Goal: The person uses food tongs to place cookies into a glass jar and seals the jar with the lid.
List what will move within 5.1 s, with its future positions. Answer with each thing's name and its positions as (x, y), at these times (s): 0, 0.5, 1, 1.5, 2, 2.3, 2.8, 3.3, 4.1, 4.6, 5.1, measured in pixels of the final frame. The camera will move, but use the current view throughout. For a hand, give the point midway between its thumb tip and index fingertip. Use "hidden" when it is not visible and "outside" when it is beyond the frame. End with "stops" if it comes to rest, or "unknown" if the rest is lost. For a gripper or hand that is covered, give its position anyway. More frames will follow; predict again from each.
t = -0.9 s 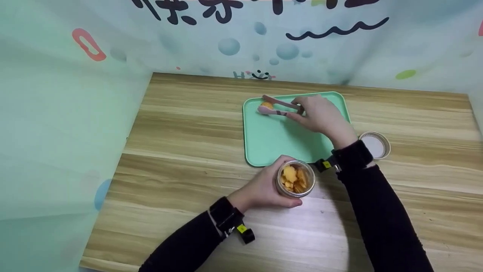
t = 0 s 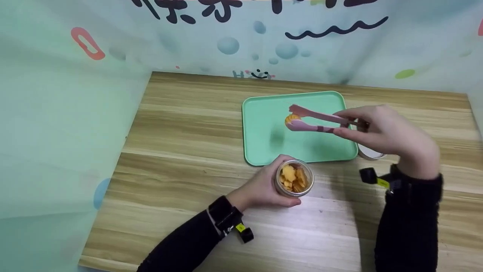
pink-tipped food tongs: (337, 125) (351, 166) (348, 174) (347, 179) (347, 182) (347, 177) (340, 142) (330, 130) (330, 137) stops
orange swirl cookie: (293, 120) (299, 166) (298, 175) (296, 179) hidden hidden hidden hidden hidden hidden hidden
right hand: (333, 125) (346, 162) (343, 172) (339, 178) (340, 177) (342, 172) (340, 139) (325, 123) (338, 124) (360, 135) (368, 137)

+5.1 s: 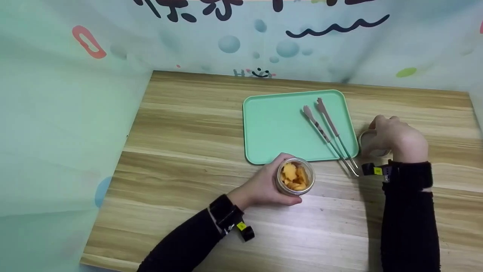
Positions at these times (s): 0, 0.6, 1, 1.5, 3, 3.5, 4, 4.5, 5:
round white jar lid: (371, 142) (344, 125) (312, 163) (302, 165) (299, 172) stops
right hand: (369, 135) (338, 120) (314, 160) (304, 171) (291, 175) (288, 170) (287, 175) (287, 179) (286, 173)

